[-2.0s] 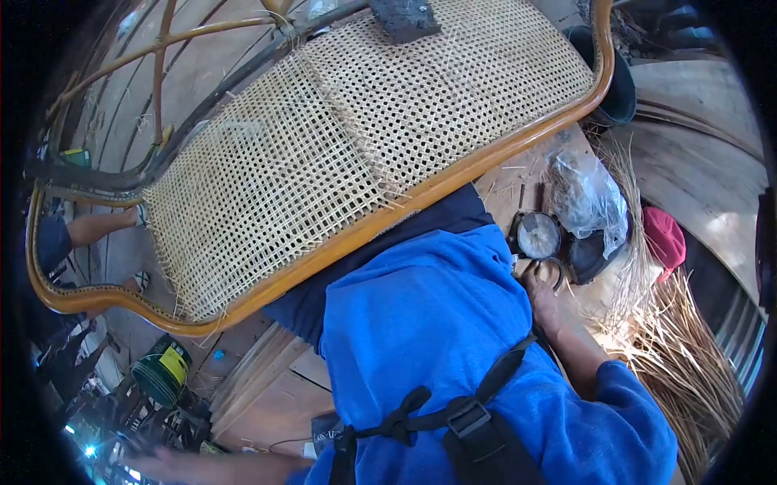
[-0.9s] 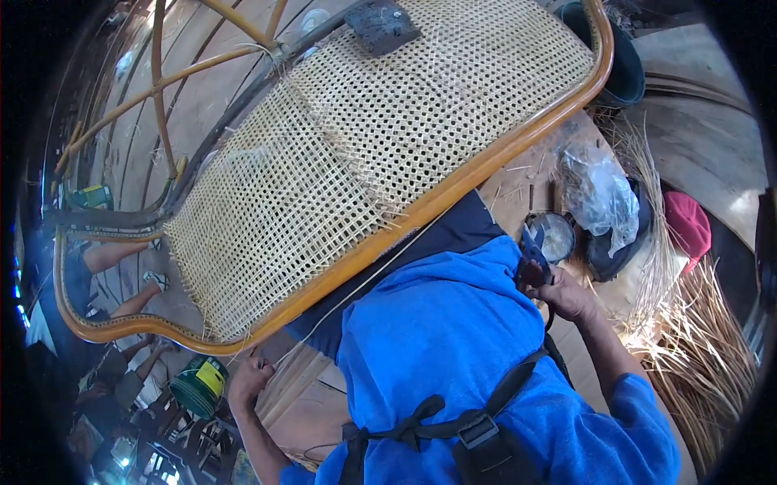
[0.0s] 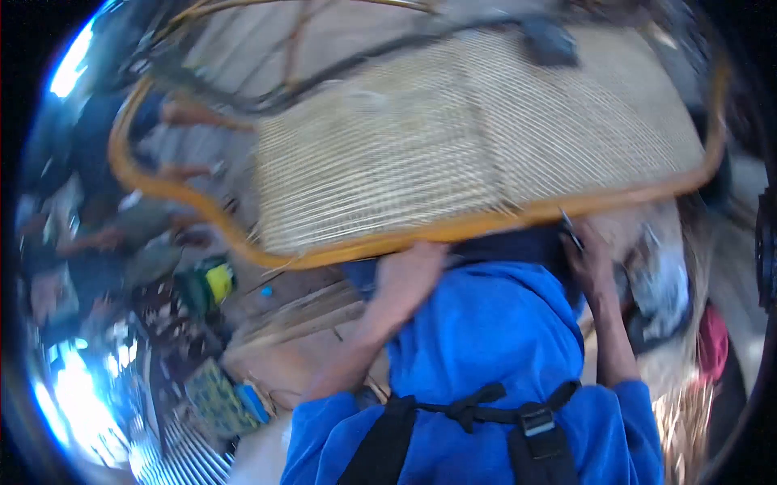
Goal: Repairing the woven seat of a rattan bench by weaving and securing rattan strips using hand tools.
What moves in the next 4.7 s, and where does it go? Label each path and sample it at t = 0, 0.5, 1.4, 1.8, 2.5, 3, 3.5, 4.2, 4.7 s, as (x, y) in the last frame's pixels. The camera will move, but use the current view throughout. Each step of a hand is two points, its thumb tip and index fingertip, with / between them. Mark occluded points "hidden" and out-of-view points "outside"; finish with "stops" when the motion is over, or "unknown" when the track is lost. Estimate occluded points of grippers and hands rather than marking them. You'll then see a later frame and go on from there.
black-handled scissors: (572, 239) (605, 224) (594, 225) (589, 225) (630, 292) (590, 339) (582, 325) (585, 320) (585, 315)
small knife with dark wrapped handle: hidden hidden hidden hidden hidden (587, 248) (591, 279) (587, 272) (590, 265)
long thin rattan strip: (403, 267) (385, 275) hidden hidden hidden (531, 268) (539, 280) (540, 275) (539, 270)
left hand: (452, 259)/(445, 252) (507, 231)/(508, 215) (517, 231)/(508, 215) (530, 225)/(520, 204) (567, 258)/(560, 257) (587, 273)/(579, 275) (586, 298)/(572, 296) (585, 292)/(572, 292) (587, 287)/(575, 288)
right hand: (570, 241)/(569, 221) (585, 231)/(592, 204) (640, 232)/(633, 225) (609, 206)/(607, 205) (663, 256)/(658, 255) (592, 322)/(590, 327) (574, 320)/(570, 316) stops

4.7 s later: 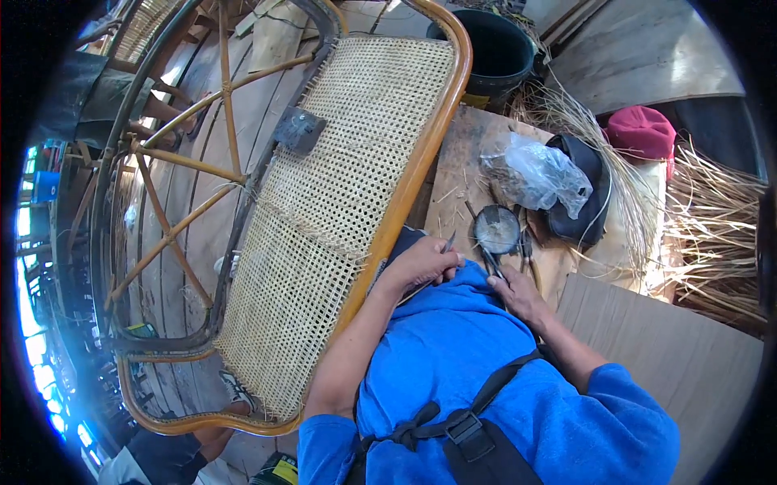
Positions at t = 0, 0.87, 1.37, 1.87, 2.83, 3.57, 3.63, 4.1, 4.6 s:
small knife with dark wrapped handle: (448, 244) (391, 237) (315, 400) (287, 424) (290, 424) (293, 426) (297, 431) (298, 433) (289, 419)
long thin rattan strip: (415, 291) (350, 346) (318, 371) (258, 340) (271, 337) (267, 332) (269, 335) (267, 334) (277, 335)
left hand: (463, 258)/(458, 268) (401, 248)/(396, 230) (322, 397)/(329, 396) (286, 417)/(290, 421) (287, 417)/(295, 423) (293, 423)/(296, 425) (297, 426)/(299, 427) (298, 428)/(299, 428) (291, 420)/(293, 422)
right hand: (489, 278)/(496, 278) (408, 248)/(402, 246) (272, 181)/(272, 182) (246, 236)/(248, 239) (258, 221)/(258, 219) (255, 228)/(255, 229) (259, 232)/(259, 232) (259, 229)/(259, 230) (260, 219)/(262, 216)

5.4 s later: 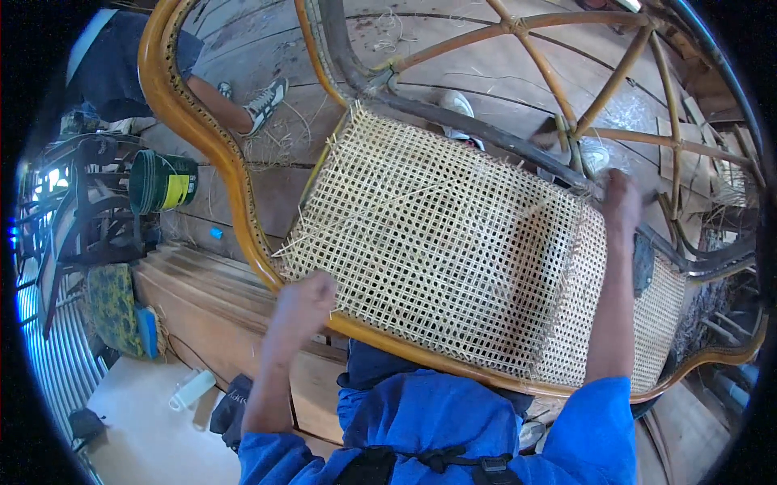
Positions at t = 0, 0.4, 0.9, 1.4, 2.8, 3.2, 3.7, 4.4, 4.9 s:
small knife with dark wrapped handle: (405, 214) (481, 190) (484, 166) (444, 125) (427, 142) (461, 117) (458, 120) (453, 125) (489, 157)
long thin rattan strip: (407, 212) (501, 200) (506, 166) (505, 166) (500, 165) (503, 165) (499, 166) (498, 166) (490, 165)
left hand: (338, 287)/(335, 285) (476, 195)/(463, 189) (466, 169)/(460, 173) (483, 146)/(477, 144) (477, 155)/(471, 154) (492, 148)/(487, 147) (481, 152)/(479, 150) (488, 151)/(482, 150) (477, 160)/(467, 156)
right hand: (600, 182)/(597, 172) (515, 202)/(517, 203) (526, 164)/(528, 162) (515, 171)/(517, 173) (513, 167)/(516, 171) (508, 165)/(510, 168) stops

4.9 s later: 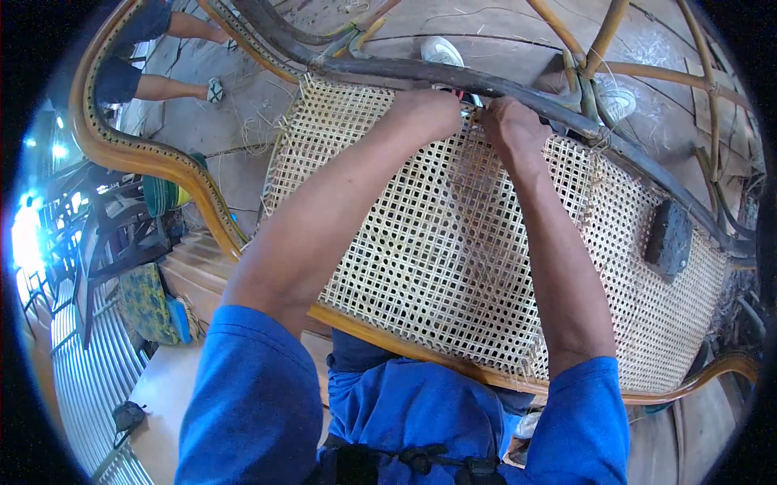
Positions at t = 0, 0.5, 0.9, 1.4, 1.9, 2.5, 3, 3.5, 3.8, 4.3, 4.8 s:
small knife with dark wrapped handle: (464, 110) (467, 94) (462, 103) (368, 114) (395, 89) (383, 104) (385, 97) (341, 107) (323, 131) (359, 120) (400, 110)
left hand: (446, 116)/(439, 113) (466, 110)/(453, 105) (435, 115)/(430, 114) (432, 113)/(426, 114) (446, 111)/(444, 109) (441, 119)/(443, 116) (443, 108)/(442, 109) (402, 114)/(397, 108) (388, 122)/(375, 118) (381, 131)/(366, 143) (408, 117)/(399, 130)
right hand: (489, 115)/(497, 113) (501, 113)/(501, 112) (509, 102)/(509, 96) (480, 122)/(488, 125) (491, 126)/(493, 130) (490, 127)/(494, 128) (484, 119)/(486, 117) (467, 139)/(460, 122) (478, 129)/(468, 118) (475, 117)/(476, 114) (514, 126)/(512, 131)

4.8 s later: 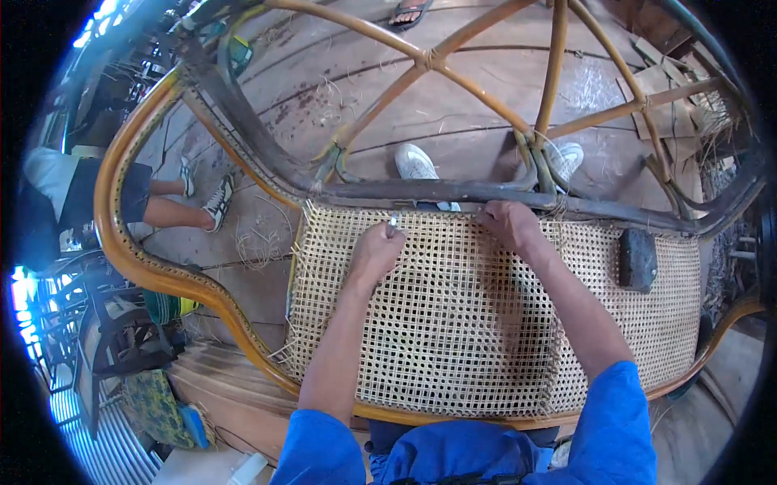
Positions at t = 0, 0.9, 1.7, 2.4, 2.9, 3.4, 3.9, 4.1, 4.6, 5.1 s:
small knife with dark wrapped handle: (391, 227) (391, 254) (406, 250) (291, 340) (279, 354) (270, 392) (275, 383) (274, 387) (261, 360) (321, 370)
long thin rattan strip: hidden (465, 209) (467, 213) (384, 273) (376, 282) (288, 333) (313, 329) (312, 329) (260, 306) (328, 337)
left hand: (399, 232)/(393, 243) (416, 247)/(402, 258) (407, 260)/(393, 267) (296, 343)/(289, 343) (285, 357)/(282, 360) (261, 354)/(266, 361) (271, 354)/(274, 358) (272, 357)/(276, 360) (229, 336)/(237, 331) (307, 339)/(297, 315)
right hand: (484, 213)/(484, 218) (482, 195)/(484, 192) (492, 199)/(501, 198) (483, 200)/(487, 203) (479, 207)/(485, 209) (510, 204)/(509, 196) (502, 241)/(500, 234) (500, 241)/(497, 234) (620, 373)/(618, 360) (546, 467)/(551, 469)

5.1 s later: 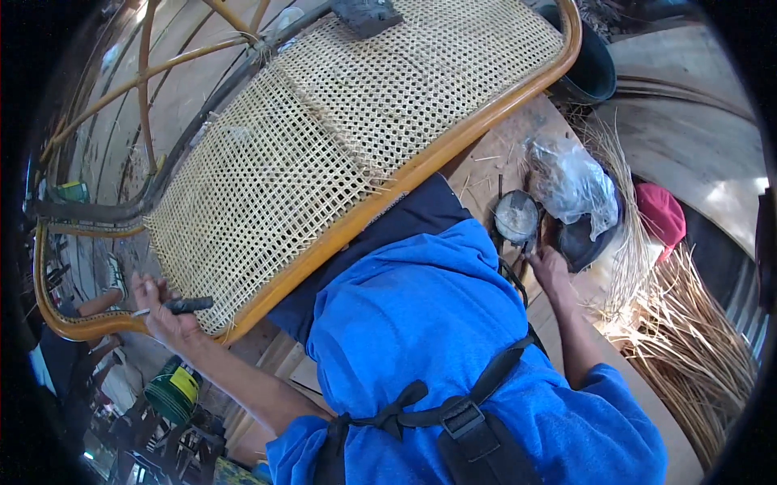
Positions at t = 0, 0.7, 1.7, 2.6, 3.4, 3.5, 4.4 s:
black-handled scissors: (516, 274) (526, 244) (430, 183) hidden hidden hidden hidden
small knife with dark wrapped handle: (182, 307) (220, 250) (181, 367) (206, 205) (188, 158) (190, 156) (167, 184)
long thin rattan strip: (164, 276) (181, 231) hidden (167, 170) (200, 152) (203, 151) (210, 140)
left hand: (144, 284)/(138, 277) (200, 209)/(207, 203) (144, 363)/(147, 350) (207, 210)/(213, 225) (191, 158)/(194, 165) (193, 158)/(195, 165) (187, 165)/(193, 162)
right hand: (526, 255)/(538, 254) (528, 258)/(519, 239) (416, 203)/(435, 190) (202, 115)/(195, 107) (202, 146)/(208, 140) (206, 145)/(212, 139) (212, 134)/(220, 131)

